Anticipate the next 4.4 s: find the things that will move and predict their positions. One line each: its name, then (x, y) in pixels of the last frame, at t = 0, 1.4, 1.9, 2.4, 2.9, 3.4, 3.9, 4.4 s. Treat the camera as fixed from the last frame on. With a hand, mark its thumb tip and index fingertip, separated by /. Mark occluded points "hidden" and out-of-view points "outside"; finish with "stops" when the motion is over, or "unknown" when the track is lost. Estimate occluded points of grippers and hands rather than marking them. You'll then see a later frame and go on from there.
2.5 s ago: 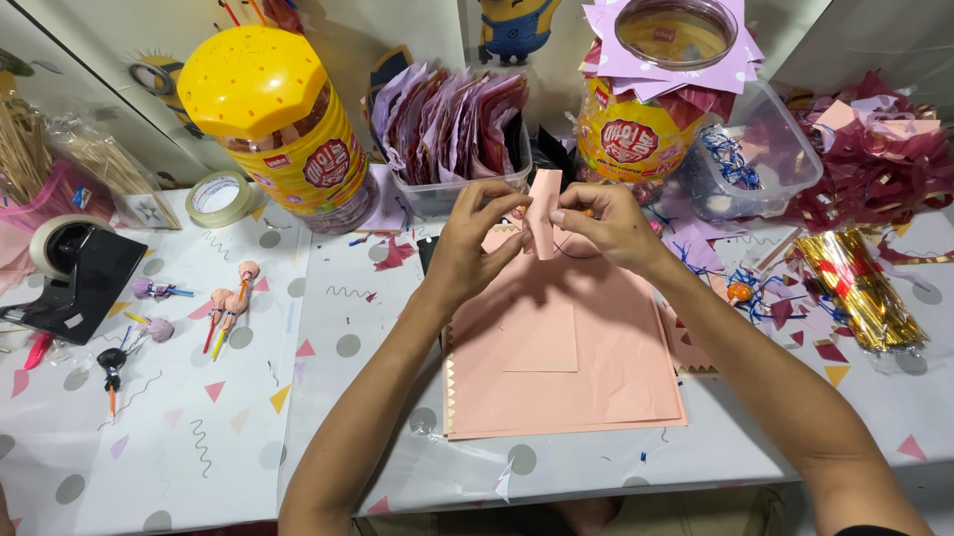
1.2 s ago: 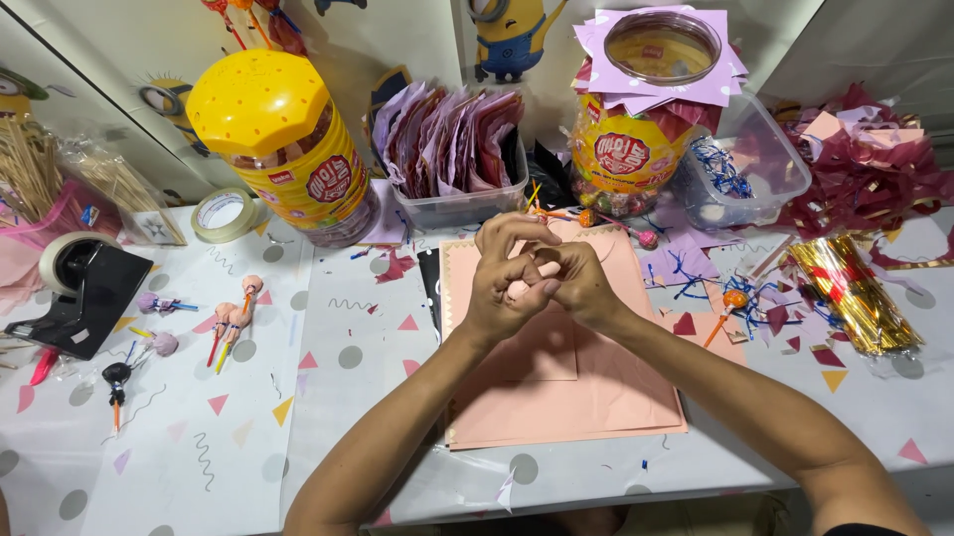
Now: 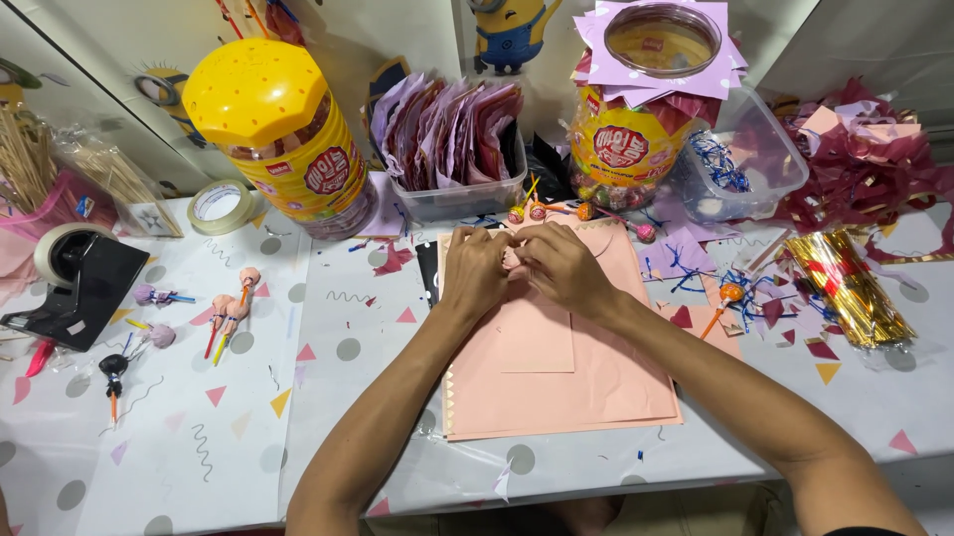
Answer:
lollipop with pink paper wrapper and blue stick: (511, 258) (528, 245) (528, 254) (528, 254) (527, 243) (532, 250) (528, 246) (533, 254)
left hand: (518, 267)/(511, 248) (523, 248)/(519, 237) (527, 254)/(526, 244) (537, 270)/(532, 244) (522, 245)/(518, 241) (534, 259)/(532, 255) (520, 253)/(518, 259) (527, 265)/(522, 275)
right hand: (509, 270)/(519, 259) (526, 254)/(523, 232) (533, 251)/(525, 247) (537, 249)/(533, 243) (522, 257)/(519, 234) (536, 242)/(545, 259) (525, 253)/(538, 253) (531, 252)/(538, 251)

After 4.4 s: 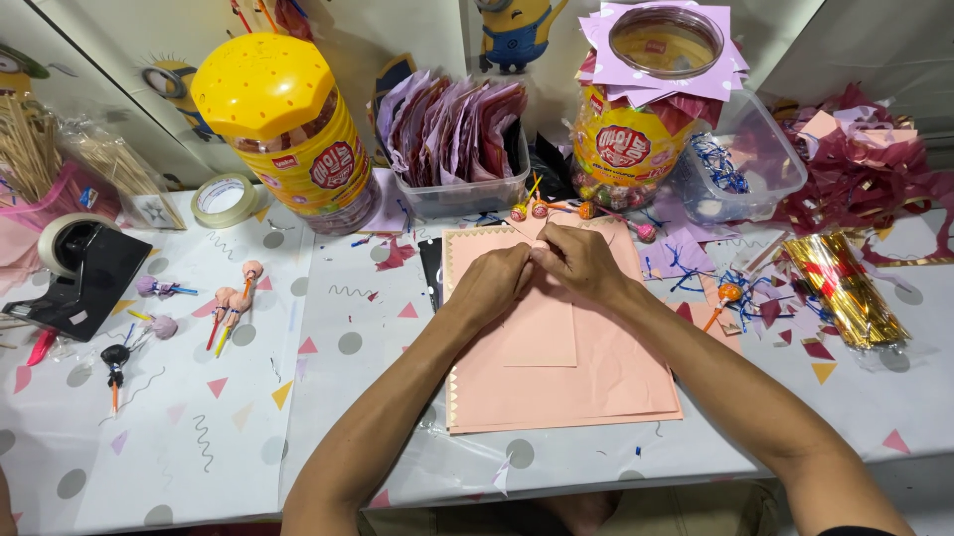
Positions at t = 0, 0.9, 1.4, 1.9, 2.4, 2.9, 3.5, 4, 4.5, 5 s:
lollipop with pink paper wrapper and blue stick: (535, 252) (537, 256) (539, 251) (538, 242) (536, 240) (532, 242) (525, 239) (514, 223) stops
left hand: (530, 262)/(524, 272) (534, 263)/(529, 264) (535, 268)/(530, 263) (535, 251)/(533, 246) (530, 252)/(531, 250) (525, 246)/(524, 239) (524, 243)/(522, 243) (507, 227)/(513, 238) stops
right hand: (533, 250)/(540, 249) (533, 253)/(553, 250) (531, 256)/(555, 248) (530, 244)/(544, 242) (531, 245)/(542, 238) (530, 240)/(532, 233) (535, 235)/(549, 239) (713, 162)/(715, 155) (716, 139)/(712, 144) (708, 177)/(703, 178)

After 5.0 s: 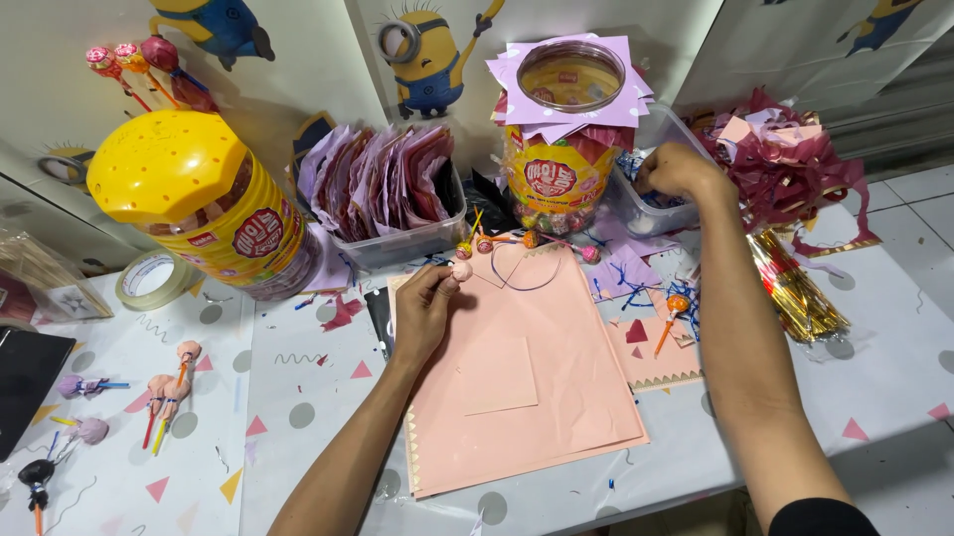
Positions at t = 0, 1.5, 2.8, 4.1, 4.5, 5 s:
lollipop with pink paper wrapper and blue stick: (461, 271) (457, 261) (469, 260) (478, 253) (471, 270) (474, 265)
blue twist tie: hidden (478, 231) (466, 274) hidden hidden (479, 274)
left hand: (457, 272)/(463, 280) (450, 271)/(443, 242) (458, 276)/(462, 269) (473, 272)/(472, 266) (471, 281)/(471, 274) (444, 268)/(454, 254)
right hand: (646, 188)/(642, 189) (495, 228)/(482, 218) (467, 274)/(464, 279) (487, 260)/(486, 269) (478, 287)/(482, 286) (485, 271)/(485, 270)

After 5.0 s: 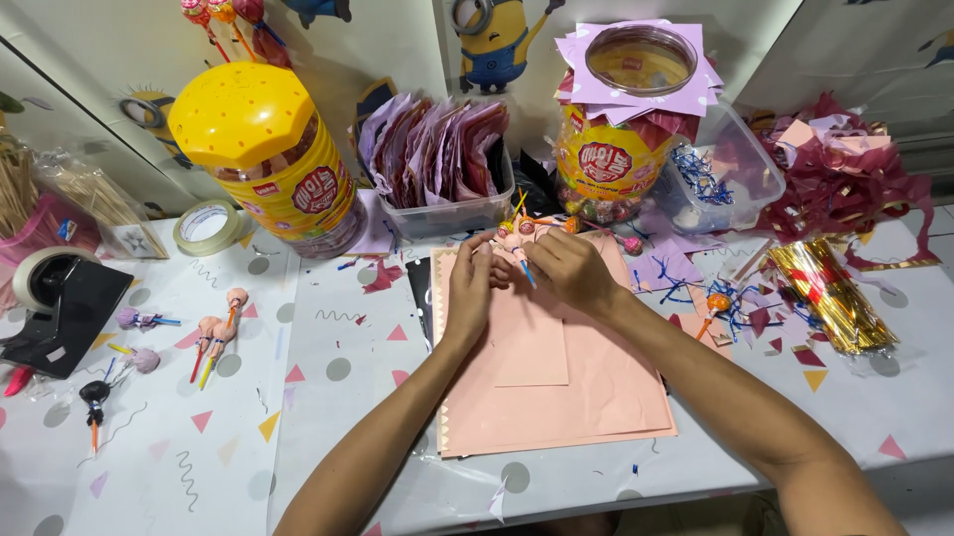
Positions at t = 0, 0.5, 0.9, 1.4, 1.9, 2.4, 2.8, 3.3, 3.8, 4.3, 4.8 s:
lollipop with pink paper wrapper and blue stick: (513, 247) (504, 259) (503, 260) (505, 253) (509, 266) (498, 255) (495, 253) (507, 258) (484, 244) stops
left hand: (483, 247)/(493, 235) (506, 253)/(514, 246) (496, 252)/(510, 244) (519, 263)/(509, 225) (510, 264)/(512, 253) (514, 263)/(506, 241) (513, 262)/(504, 237) (520, 269)/(515, 249) (500, 252)/(492, 235) (494, 252)/(487, 238) (495, 252)/(491, 228)
right hand: (524, 254)/(524, 253) (522, 265)/(511, 268) (518, 264)/(513, 270) (523, 260)/(519, 262) (520, 262)/(528, 270) (530, 251)/(515, 241) (537, 254)/(519, 249) (521, 258)/(521, 258) (507, 268)/(500, 272) (510, 276)/(510, 287) (524, 260)/(519, 264)

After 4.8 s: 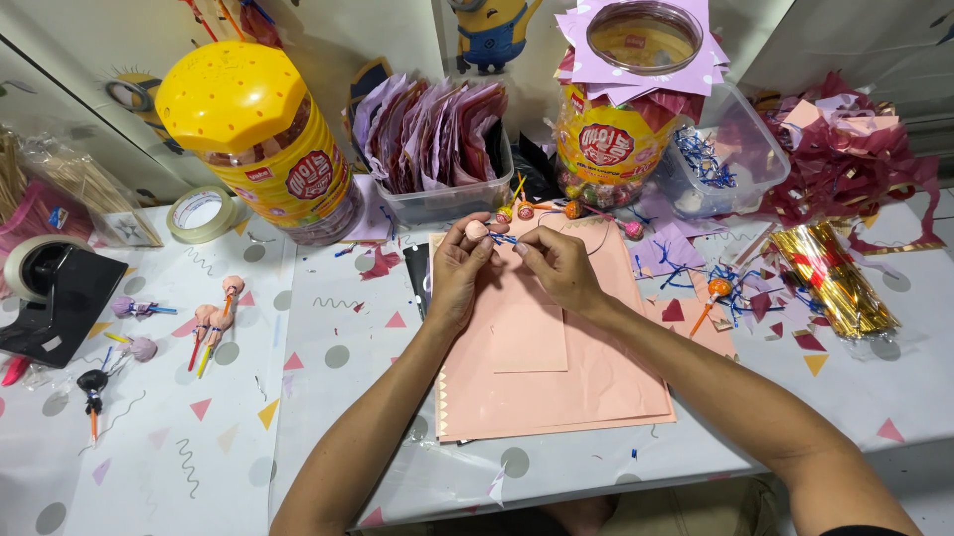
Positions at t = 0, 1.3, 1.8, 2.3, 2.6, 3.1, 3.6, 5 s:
lollipop with pink paper wrapper and blue stick: (477, 232) (490, 236) (494, 238) (500, 238) (507, 263) (253, 277) (253, 290) (253, 290)
blue twist tie: (504, 238) (509, 242) (509, 244) (509, 252) (455, 262) (357, 279) (248, 300) (248, 300)
small pink paper square: (531, 337) (531, 337) (531, 337) (531, 337) (531, 337) (531, 337) (531, 337) (472, 245)
left hand: (492, 238)/(488, 214) (505, 243)/(501, 219) (507, 246)/(500, 223) (513, 249)/(508, 225) (514, 265)/(511, 243) (253, 288)/(228, 265) (433, 290)/(431, 273) (469, 243)/(455, 212)
right hand: (522, 247)/(517, 251) (522, 245)/(517, 248) (512, 249)/(512, 240) (510, 254)/(507, 254) (512, 253)/(506, 255) (506, 256)/(514, 273) (539, 239)/(532, 223) (478, 313)/(479, 313)

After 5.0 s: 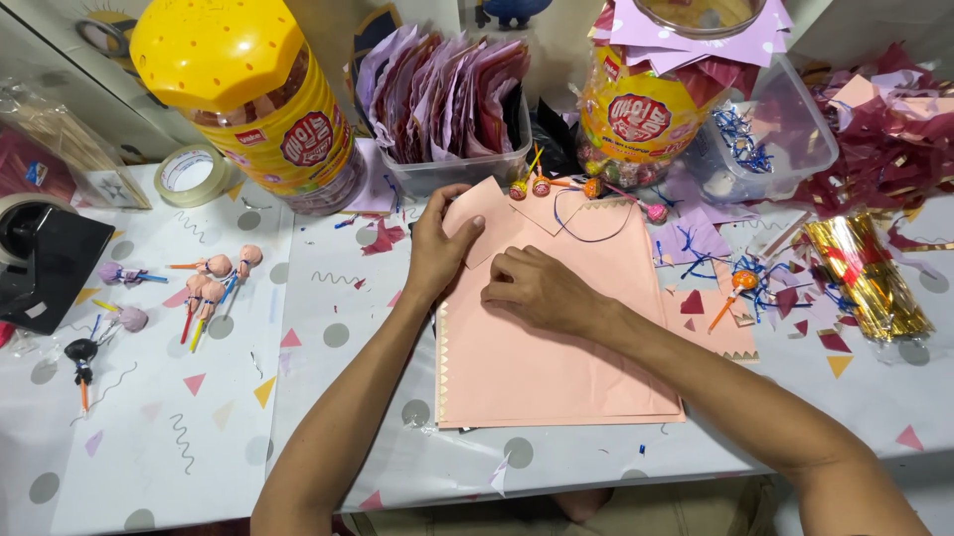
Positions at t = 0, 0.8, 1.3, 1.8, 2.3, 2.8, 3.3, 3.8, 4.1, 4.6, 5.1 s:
small pink paper square: (483, 220) (500, 243) (502, 245) (505, 250) (518, 241) (516, 233) (513, 225) (516, 215) (506, 215) (496, 202) (501, 205)
left hand: (479, 218)/(465, 184) (492, 228)/(491, 210) (493, 229)/(493, 212) (496, 231)/(497, 216) (499, 225)/(488, 229) (501, 219)/(494, 216) (505, 221)/(500, 220) (516, 229)/(506, 221) (495, 212)/(493, 208) (486, 211)/(486, 192) (489, 214)/(488, 194)
right hand: (487, 295)/(487, 295) (692, 103)/(682, 110) (792, 73)/(792, 73) (901, 52)/(904, 46) outside (521, 210)/(520, 193) (527, 219)/(531, 223) (540, 214)/(543, 222) (525, 236)/(533, 244) (588, 185)/(582, 177) (583, 183)/(574, 178)

